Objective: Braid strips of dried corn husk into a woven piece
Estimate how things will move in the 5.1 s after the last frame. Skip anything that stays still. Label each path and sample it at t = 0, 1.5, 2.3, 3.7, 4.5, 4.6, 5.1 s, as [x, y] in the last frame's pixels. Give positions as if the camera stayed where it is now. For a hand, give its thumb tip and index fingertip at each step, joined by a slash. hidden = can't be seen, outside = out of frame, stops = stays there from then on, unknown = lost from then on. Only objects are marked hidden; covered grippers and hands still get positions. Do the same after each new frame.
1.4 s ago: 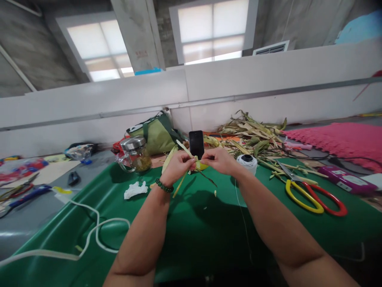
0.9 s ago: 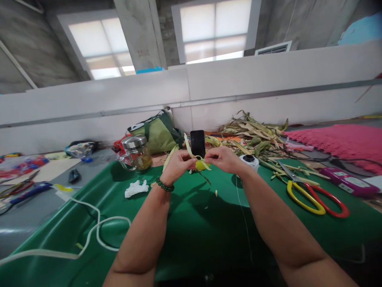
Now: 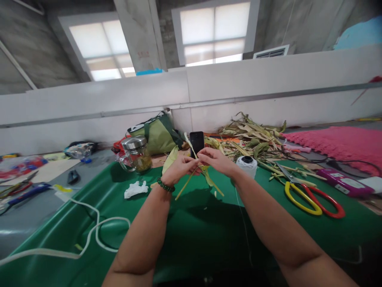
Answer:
bunch of pale green corn husk strips: [198, 162] [198, 152] [195, 153] stops
left hand: [202, 161]/[201, 168] [197, 153]/[197, 162] [198, 152]/[199, 154] [200, 155]/[196, 159] [200, 152]/[200, 152] [201, 156]/[200, 153] [202, 157]/[200, 153]

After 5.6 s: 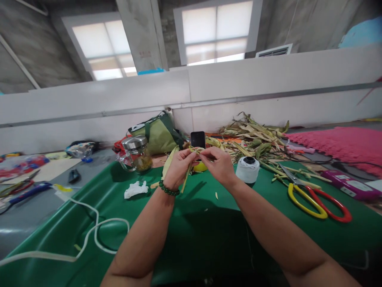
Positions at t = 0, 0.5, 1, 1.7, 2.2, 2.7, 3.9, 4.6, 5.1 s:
left hand: [203, 152]/[203, 152] [202, 155]/[201, 154] [201, 154]/[199, 155] [203, 156]/[203, 156] [196, 154]/[194, 155] [193, 153]/[191, 155] [201, 159]/[200, 160] [203, 158]/[200, 163] [201, 157]/[200, 164]
right hand: [201, 155]/[198, 158] [201, 154]/[201, 156] [202, 155]/[197, 158] [202, 150]/[205, 157] [202, 159]/[202, 156] [201, 168]/[192, 165] [196, 157]/[197, 157] [200, 159]/[199, 164] [200, 151]/[205, 163]

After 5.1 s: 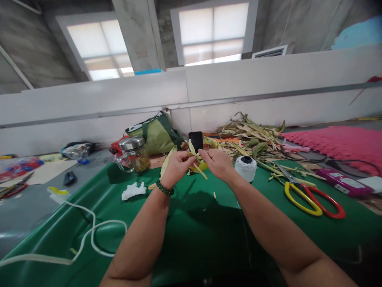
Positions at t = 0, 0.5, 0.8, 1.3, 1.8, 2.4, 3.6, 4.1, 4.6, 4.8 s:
left hand: [198, 157]/[198, 164] [198, 160]/[198, 164] [193, 161]/[196, 164] [193, 162]/[194, 167] [191, 162]/[194, 164] [197, 162]/[196, 170] [193, 161]/[194, 166] [192, 160]/[193, 165] [193, 163]/[193, 167] [193, 163]/[194, 168]
right hand: [198, 151]/[202, 164] [201, 148]/[198, 152] [195, 160]/[200, 168] [196, 161]/[199, 166] [197, 161]/[199, 165] [199, 160]/[199, 161] [197, 160]/[197, 162] [197, 162]/[197, 163] [196, 162]/[197, 162] [198, 160]/[195, 157]

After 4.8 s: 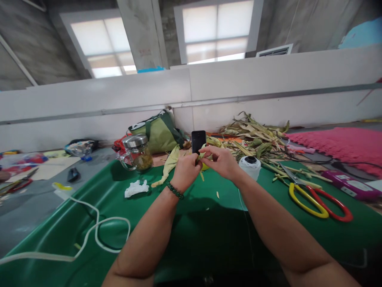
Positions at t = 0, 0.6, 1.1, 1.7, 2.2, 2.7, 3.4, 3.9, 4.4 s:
bunch of pale green corn husk strips: [200, 158] [202, 157] [199, 156] [201, 152] [206, 156] [205, 163] [205, 160] [211, 158] [201, 153]
left hand: [197, 162]/[198, 167] [198, 162]/[200, 165] [196, 160]/[197, 162] [197, 159]/[199, 162] [202, 164]/[204, 168] [207, 171]/[201, 175] [216, 167]/[212, 172] [215, 163]/[211, 168] [206, 154]/[203, 155]
right hand: [201, 159]/[199, 155] [205, 159]/[200, 156] [203, 158]/[199, 149] [203, 155]/[199, 156] [208, 159]/[208, 164] [203, 156]/[203, 161] [205, 151]/[212, 158] [231, 128]/[232, 139] [207, 153]/[210, 155]

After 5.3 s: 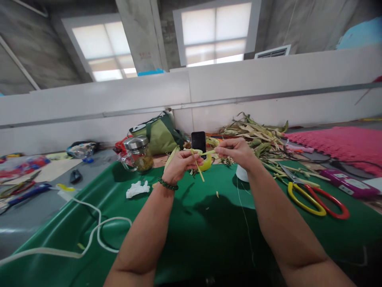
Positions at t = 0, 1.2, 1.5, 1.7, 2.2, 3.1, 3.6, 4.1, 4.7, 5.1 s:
bunch of pale green corn husk strips: [201, 155] [218, 179] [218, 180] [209, 167] [208, 162] [201, 157] [203, 159] [200, 157] [198, 155] [197, 156]
left hand: [203, 155]/[200, 155] [221, 186]/[221, 188] [225, 180]/[220, 188] [217, 164]/[215, 171] [213, 166]/[204, 156] [206, 153]/[206, 160] [205, 158]/[204, 163] [206, 157]/[203, 160] [203, 154]/[200, 157] [203, 155]/[197, 157]
right hand: [214, 149]/[217, 152] [204, 160]/[208, 163] [205, 153]/[207, 157] [205, 159]/[204, 163] [204, 166]/[210, 166] [204, 163]/[201, 160] [208, 159]/[211, 162] [204, 156]/[208, 159] [207, 161]/[208, 165] [207, 162]/[209, 166]

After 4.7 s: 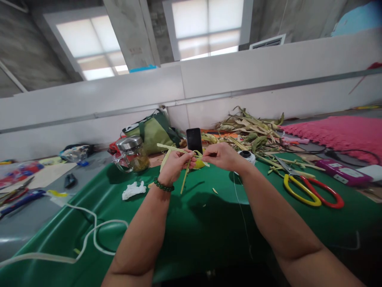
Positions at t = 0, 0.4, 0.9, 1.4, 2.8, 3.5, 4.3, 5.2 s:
left hand: [197, 151]/[195, 154] [197, 153]/[192, 154] [199, 159]/[198, 159] [198, 149]/[199, 154] [186, 145]/[181, 151] [196, 148]/[196, 153] [201, 152]/[197, 149] [200, 153]/[198, 159]
right hand: [202, 158]/[203, 163] [202, 159]/[204, 163] [194, 149]/[199, 155] [197, 145]/[202, 152] [199, 152]/[202, 152] [196, 155]/[195, 155] [197, 143]/[203, 149] [198, 143]/[203, 150]

